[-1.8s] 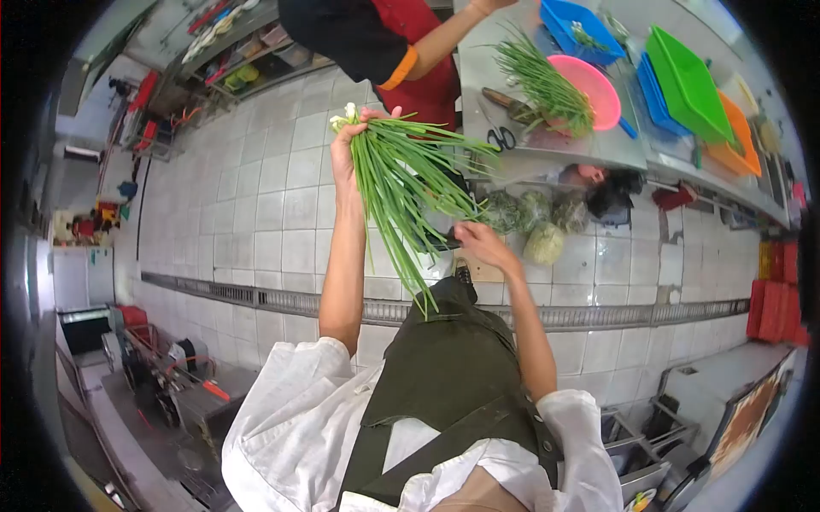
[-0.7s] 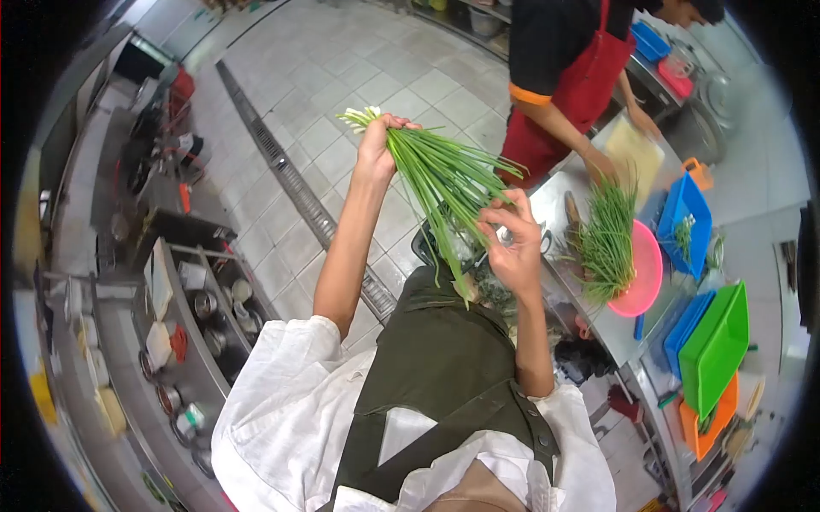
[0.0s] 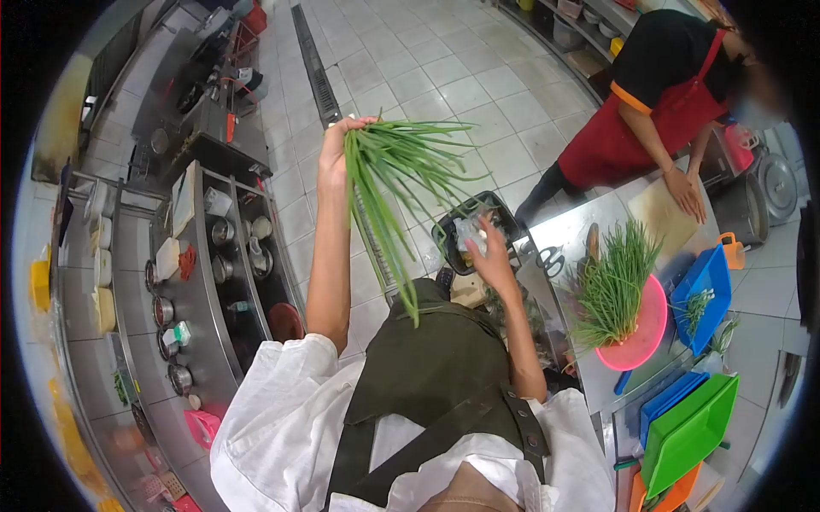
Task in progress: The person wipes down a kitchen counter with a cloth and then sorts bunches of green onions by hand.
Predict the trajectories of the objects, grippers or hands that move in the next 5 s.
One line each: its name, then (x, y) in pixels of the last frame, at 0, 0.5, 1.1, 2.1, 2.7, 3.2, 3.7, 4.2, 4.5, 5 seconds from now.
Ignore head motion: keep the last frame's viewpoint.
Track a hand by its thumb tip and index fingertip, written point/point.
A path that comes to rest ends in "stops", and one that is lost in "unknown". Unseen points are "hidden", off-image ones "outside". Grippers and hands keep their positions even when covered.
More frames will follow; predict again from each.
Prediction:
bunch of green onions: (384, 160) (358, 162) (373, 179) (355, 179) (368, 186) (376, 192) (327, 168) (374, 174) (450, 195) (539, 303)
left hand: (359, 126)/(362, 123) (361, 121)/(358, 120) (358, 111)/(376, 90) (350, 102)/(366, 71) (381, 103)/(398, 87) (405, 115)/(415, 115) (330, 125)/(335, 128) (356, 135)/(362, 132) (417, 133)/(418, 125) (617, 247)/(602, 242)
right hand: (467, 240)/(480, 218) (424, 197)/(418, 164) (429, 202)/(420, 183) (376, 241)/(375, 207) (392, 206)/(400, 179) (421, 196)/(420, 193) (474, 221)/(467, 222) (462, 196)/(464, 185) (519, 188)/(541, 144) (604, 265)/(598, 233)

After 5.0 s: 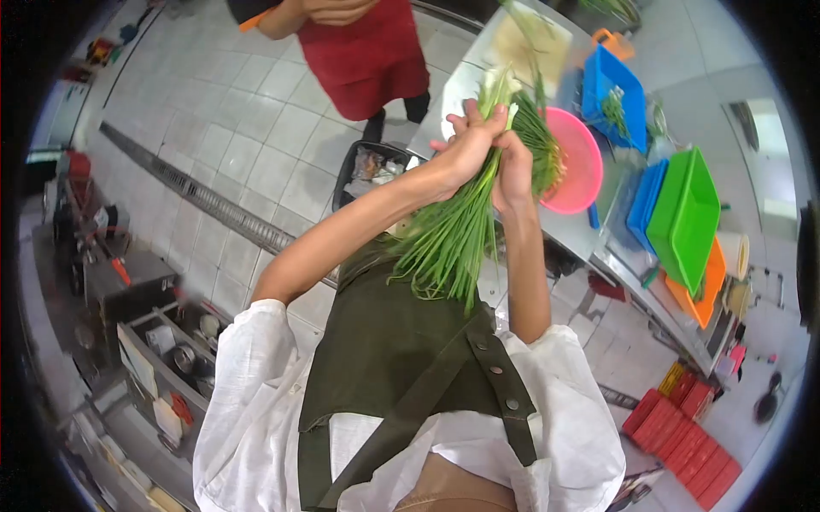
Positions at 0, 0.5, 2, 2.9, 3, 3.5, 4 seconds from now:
bunch of green onions: (464, 205) (535, 191) (621, 115) stops
thick bunch of green onions: hidden hidden (519, 166) (548, 188) (553, 187) (567, 202) (560, 193)
left hand: (494, 105)/(478, 111) (576, 126)/(569, 134) (528, 195)/(522, 162) (535, 214)/(526, 207) (546, 202)/(527, 200) (553, 145)/(547, 134) (573, 168)/(563, 154)
right hand: (494, 130)/(468, 105) (616, 152)/(603, 127) (547, 135)/(544, 140) (577, 146)/(568, 140) (581, 147)/(571, 139) (574, 161)/(564, 160) (576, 145)/(567, 144)

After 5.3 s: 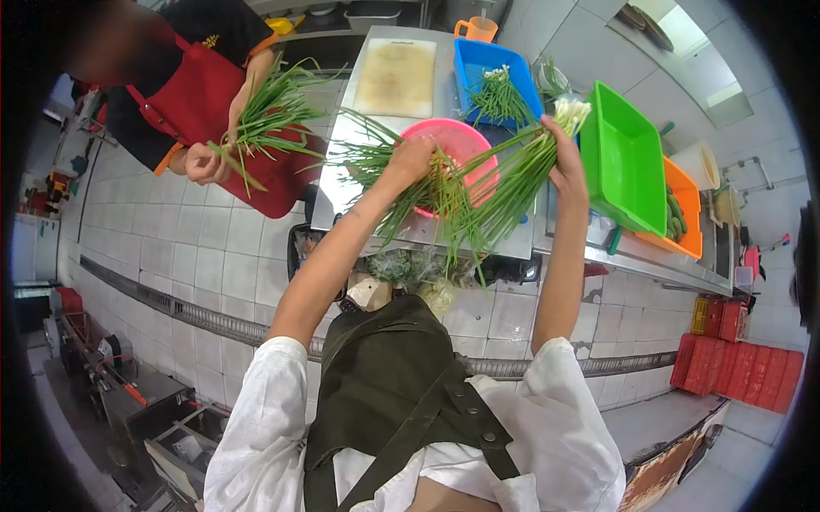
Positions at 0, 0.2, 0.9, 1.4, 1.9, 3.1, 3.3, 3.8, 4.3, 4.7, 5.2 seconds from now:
thick bunch of green onions: (523, 173) (581, 159) (467, 205) (375, 222) (345, 229) (278, 266) (286, 265) (263, 270) (252, 271) (213, 323) (208, 323)
left hand: (432, 158)/(439, 148) (428, 156)/(437, 148) (486, 166)/(505, 186) (387, 176)/(402, 169) (334, 187)/(364, 178) (244, 228)/(244, 202) (246, 232)/(242, 214) (222, 240)/(215, 219) (224, 249)/(214, 238) (166, 323)/(159, 317) (161, 332)/(155, 328)
right hand: (545, 118)/(542, 119) (611, 108)/(604, 110) (483, 106)/(462, 120) (364, 152)/(367, 149) (334, 168)/(331, 167) (304, 244)/(287, 228) (308, 234)/(298, 212) (304, 273)/(295, 262) (298, 290)/(290, 292) (313, 264)/(320, 276) (291, 271)/(285, 256)

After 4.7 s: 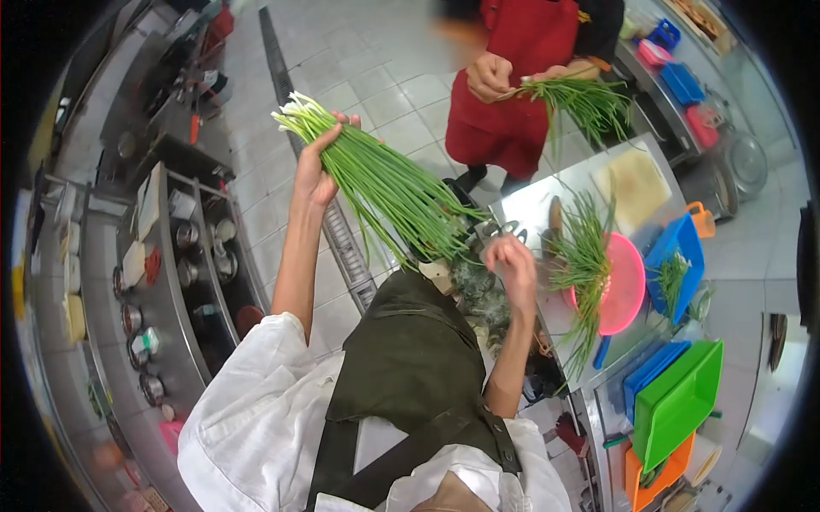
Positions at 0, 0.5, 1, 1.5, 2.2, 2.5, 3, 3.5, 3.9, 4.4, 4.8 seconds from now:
thick bunch of green onions: (374, 177) (366, 170) (379, 169) (386, 150) (389, 146) (387, 141) (381, 141) (370, 137) (341, 132) (305, 119) (312, 120)
left hand: (340, 126)/(337, 114) (321, 126)/(318, 116) (345, 131)/(341, 118) (344, 112)/(339, 103) (345, 104)/(341, 96) (343, 100)/(340, 92) (342, 98)/(338, 90) (340, 99)/(336, 90) (318, 103)/(314, 96) (283, 89)/(281, 78) (296, 89)/(294, 76)
right hand: (505, 245)/(496, 257) (482, 227)/(490, 213) (454, 231)/(457, 220) (459, 227)/(464, 209) (470, 233)/(476, 202) (477, 215)/(470, 203) (450, 212)/(454, 196) (407, 187)/(412, 182) (413, 201)/(410, 204) (429, 165)/(438, 152) (355, 154)/(347, 138)

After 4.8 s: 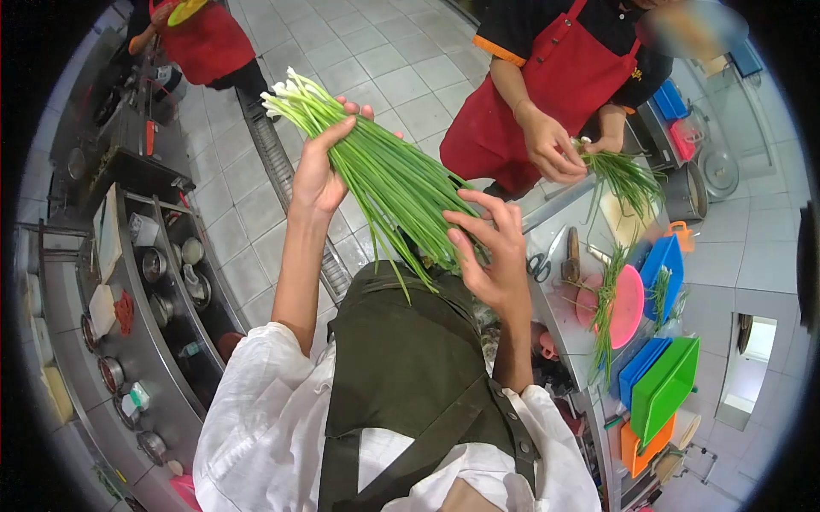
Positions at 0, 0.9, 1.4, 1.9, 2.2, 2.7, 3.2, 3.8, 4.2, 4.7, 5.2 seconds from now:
thick bunch of green onions: (378, 170) (389, 182) (404, 183) (407, 184) (410, 178) (411, 164) (358, 157) (382, 172) (407, 209) (407, 210) (424, 205)
small bunch of green onions: hidden hidden hidden hidden hidden hidden hidden hidden (454, 174) (454, 199) (479, 202)
left hand: (353, 121)/(346, 99) (368, 125)/(363, 104) (385, 121)/(383, 101) (384, 114)/(386, 89) (387, 115)/(387, 88) (405, 119)/(401, 92) (333, 114)/(324, 92) (374, 126)/(370, 96) (411, 150)/(431, 111) (410, 144)/(439, 128) (443, 150)/(462, 136)
right hand: (459, 234)/(452, 215) (455, 236)/(453, 226) (482, 242)/(467, 233) (480, 277)/(476, 250) (474, 275)/(475, 248) (461, 237)/(468, 226) (506, 243)/(497, 252) (522, 214)/(522, 198) (451, 166)/(454, 140) (466, 176)/(456, 154) (485, 185)/(475, 159)

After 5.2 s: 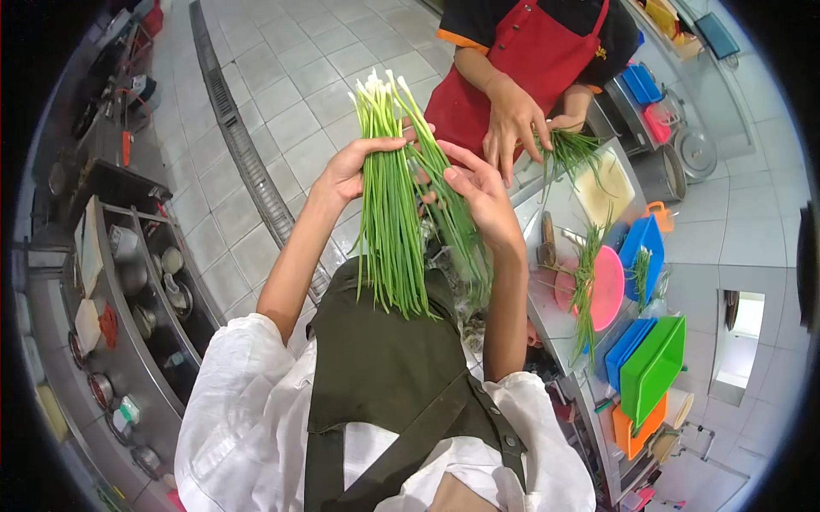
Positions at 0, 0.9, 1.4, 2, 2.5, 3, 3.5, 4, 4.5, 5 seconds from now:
thick bunch of green onions: (388, 192) (393, 195) (390, 204) (386, 205) (385, 185) (377, 169) (365, 169) (508, 228) (604, 321) (581, 264)
small bunch of green onions: (442, 186) (448, 196) (450, 194) (439, 193) (437, 194) (482, 157) (479, 166) (598, 238) (671, 322) (657, 303)
left hand: (403, 136)/(423, 123) (412, 155)/(422, 125) (409, 160)/(422, 135) (402, 159)/(425, 132) (397, 153)/(412, 125) (391, 114)/(417, 89) (395, 130)/(393, 125) (552, 243)/(554, 233) (635, 329)/(633, 324) (616, 220)/(624, 216)
right hand: (447, 168)/(437, 144) (446, 185)/(442, 158) (438, 182)/(434, 157) (421, 197)/(422, 185) (419, 176)/(410, 182) (473, 143)/(450, 141) (482, 117)/(453, 99) (621, 203)/(609, 178) (685, 314)/(687, 299) (666, 286)/(660, 281)

